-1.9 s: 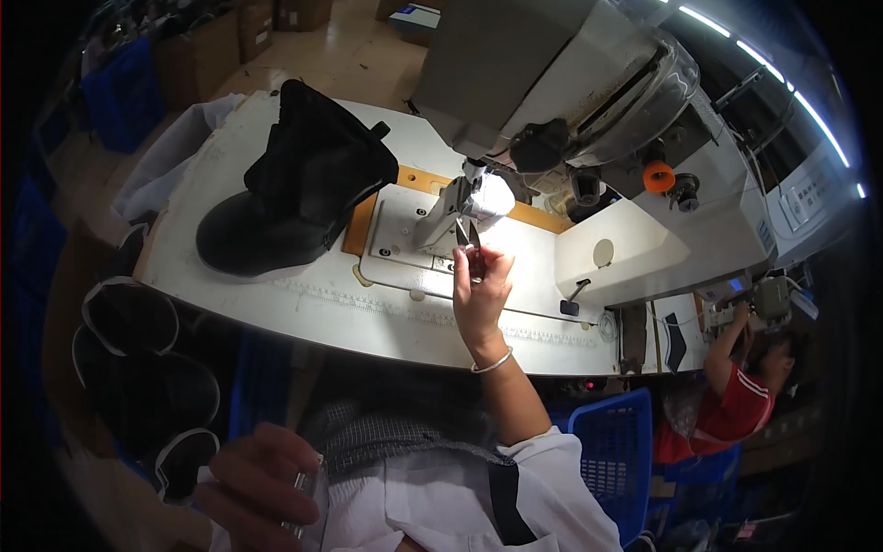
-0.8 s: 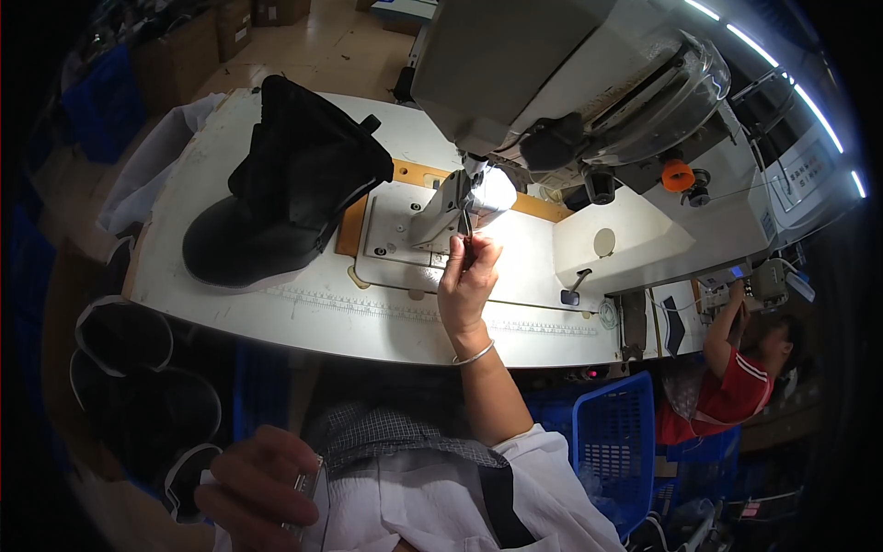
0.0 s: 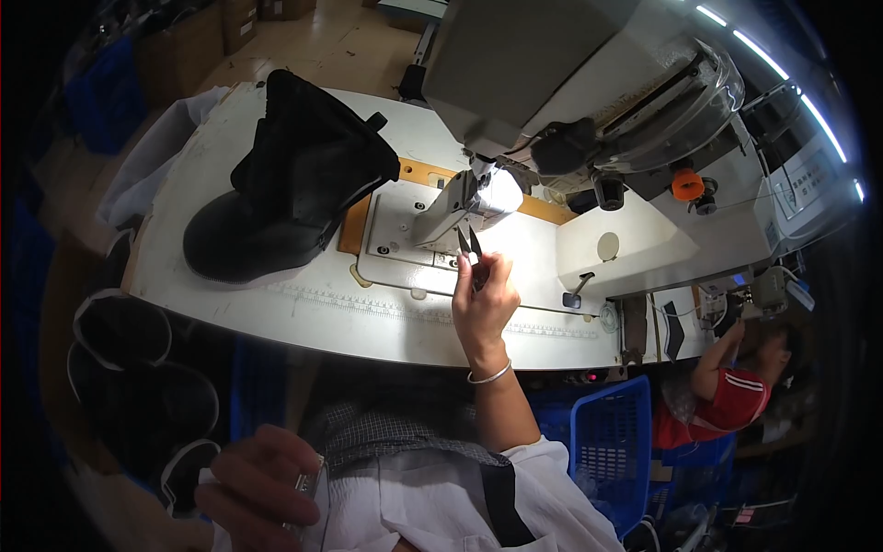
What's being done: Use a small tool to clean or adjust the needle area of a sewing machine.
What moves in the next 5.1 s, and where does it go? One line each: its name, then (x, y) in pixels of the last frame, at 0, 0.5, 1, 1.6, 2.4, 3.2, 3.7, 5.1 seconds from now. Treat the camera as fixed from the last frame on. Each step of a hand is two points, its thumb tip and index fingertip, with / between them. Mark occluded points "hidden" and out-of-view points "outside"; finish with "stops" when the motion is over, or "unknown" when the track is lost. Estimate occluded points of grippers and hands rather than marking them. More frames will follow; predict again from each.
small metal thread snips: (473, 257) (478, 246) (478, 246) (464, 247) (474, 244) stops
left hand: (266, 458)/(258, 463) outside/(251, 524) outside/(246, 522) (296, 536)/(249, 516) (281, 522)/(247, 500) (298, 524)/(243, 504) (263, 458)/(246, 465) (266, 465)/(244, 471)
right hand: (462, 256)/(480, 256) (466, 248)/(483, 248) (466, 248)/(484, 253) (460, 252)/(474, 253) (456, 244)/(470, 241) (455, 236)/(465, 238) stops

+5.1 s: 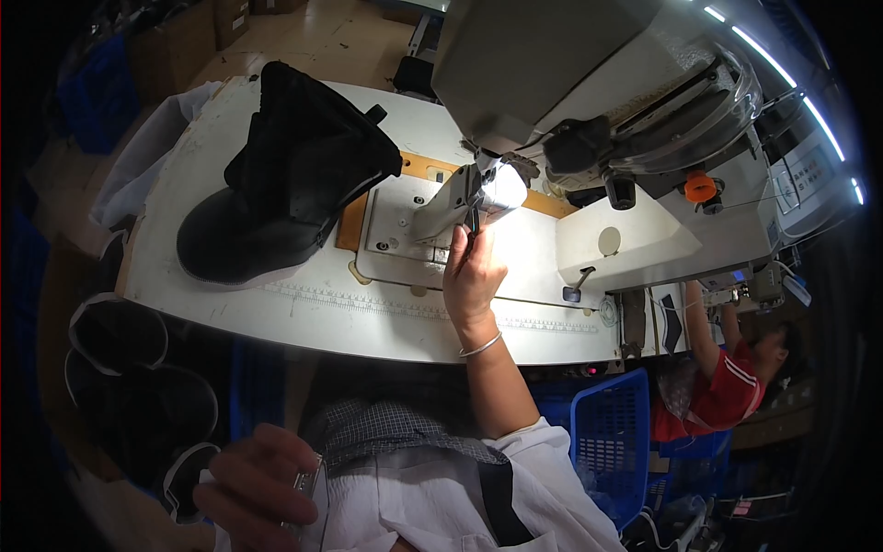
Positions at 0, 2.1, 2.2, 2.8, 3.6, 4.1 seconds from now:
left hand: (271, 473)/(249, 479) (287, 506)/(243, 501) (289, 501)/(244, 499) (287, 524)/(246, 514) (227, 446)/(227, 441) (265, 504)/(235, 503)

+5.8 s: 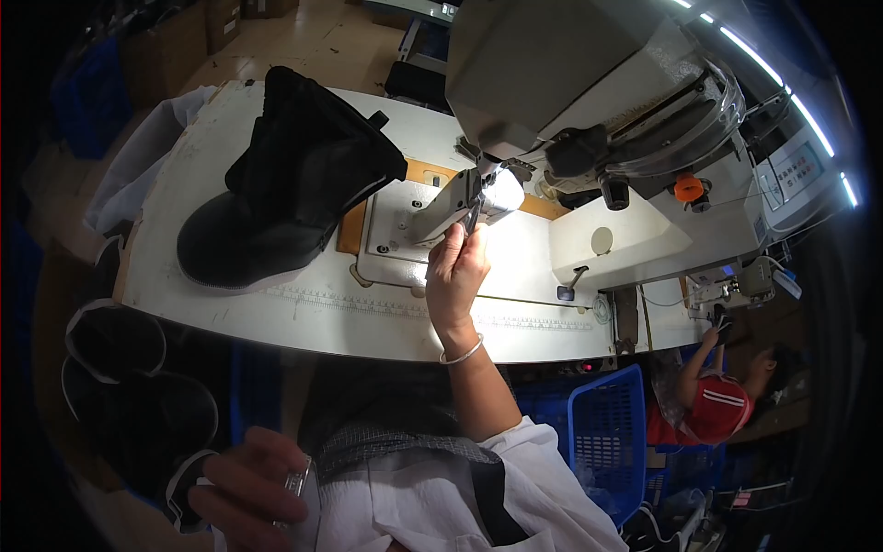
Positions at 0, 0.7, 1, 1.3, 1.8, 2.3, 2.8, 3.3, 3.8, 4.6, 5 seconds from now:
small metal thread snips: (470, 221) (475, 220) (466, 216) (325, 338) (300, 357) (316, 361) (308, 419) (430, 312) (496, 228) (489, 248) (476, 254)
left hand: (272, 515)/(242, 502) (281, 522)/(243, 514) (263, 516)/(251, 514) (232, 463)/(230, 454) (257, 481)/(231, 460) (290, 503)/(263, 491) (279, 529)/(259, 522) (306, 508)/(287, 493) (371, 524)/(355, 540) (410, 546)/outside outside
right hand: (452, 224)/(447, 239) (456, 223)/(448, 238) (445, 229)/(443, 241) (332, 347)/(333, 334) (304, 371)/(288, 363) (306, 378)/(332, 372) (326, 407)/(305, 396) (434, 329)/(432, 299) (497, 240)/(509, 224) (488, 253)/(488, 253) (480, 252)/(485, 254)

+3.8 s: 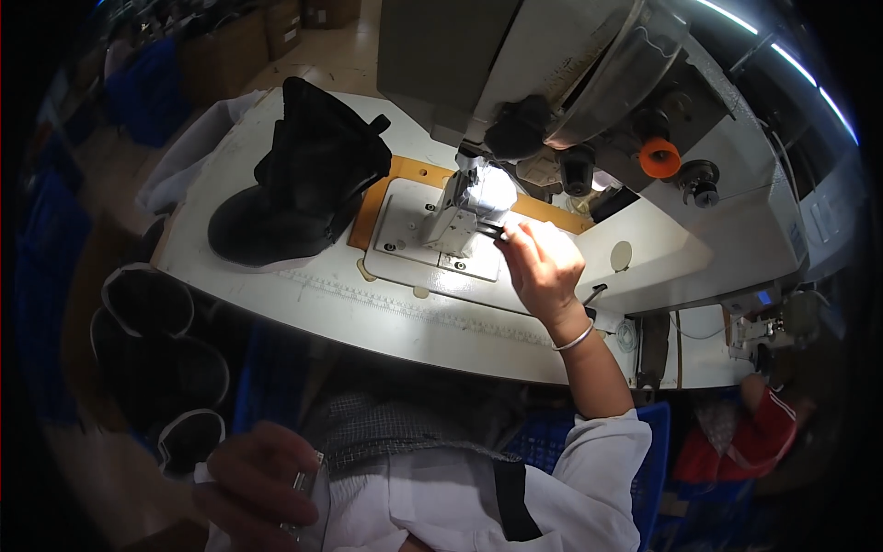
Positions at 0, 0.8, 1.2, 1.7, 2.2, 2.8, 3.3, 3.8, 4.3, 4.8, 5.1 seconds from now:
small metal thread snips: (495, 232) (500, 256) (490, 263) (491, 246) (518, 243) (458, 285) (505, 253) (493, 220) stops
left hand: (276, 473)/(260, 483) (305, 509)/(255, 499) (285, 538)/(253, 515) (293, 529)/(255, 511) (296, 525)/(254, 510) (280, 529)/(251, 516) (259, 536)/(253, 514) (256, 518)/(260, 509) (283, 516)/(265, 501) (275, 503)/(258, 493) (281, 510)/(264, 498)
right hand: (498, 245)/(507, 228) (497, 261)/(499, 262) (494, 261)/(500, 264) (498, 252)/(490, 259) (509, 252)/(502, 252) (462, 285)/(438, 290) (497, 254)/(508, 238) (502, 229)/(511, 221) stops

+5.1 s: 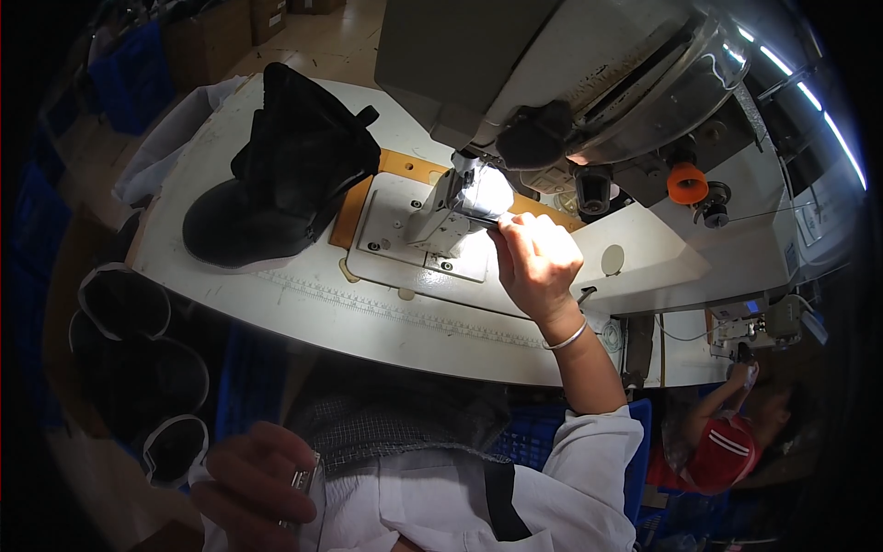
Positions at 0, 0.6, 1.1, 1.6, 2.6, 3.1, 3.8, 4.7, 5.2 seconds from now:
small metal thread snips: (486, 222) (483, 224) (476, 221) (475, 221) (474, 222) (477, 220) hidden (569, 336) (569, 336)
left hand: (279, 535)/(261, 529) (270, 528)/(249, 524) (268, 532)/(258, 530) (267, 532)/(246, 523) (262, 539)/(247, 521) (269, 538)/(248, 520) (298, 549)/(253, 531) (238, 529)/(237, 523) outside
right hand: (495, 229)/(504, 223) (492, 230)/(503, 223) (484, 231)/(497, 227) (484, 230)/(498, 226) (483, 232)/(498, 232) (487, 227)/(494, 222) (457, 329)/(431, 294) (355, 410)/(343, 375) (420, 372)/(457, 330)

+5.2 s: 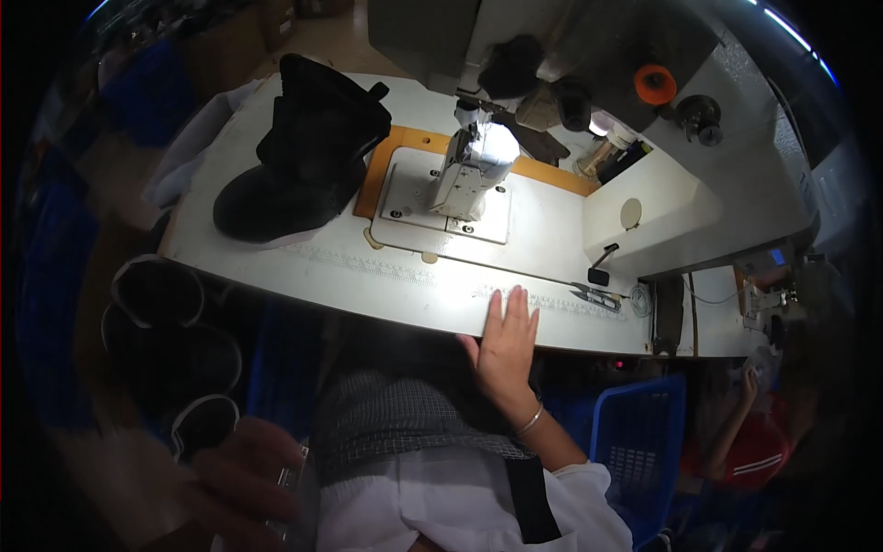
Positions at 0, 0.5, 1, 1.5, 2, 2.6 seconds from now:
left hand: outside/(254, 532) outside/(252, 545) (227, 539)/(237, 528) (245, 436)/(247, 454) (252, 441)/(250, 438) (266, 406)/(275, 398)
right hand: (452, 340)/(488, 296) (360, 352)/(351, 320) (351, 397)/(352, 377) (332, 404)/(332, 393) (401, 374)/(384, 353) (541, 312)/(541, 302)

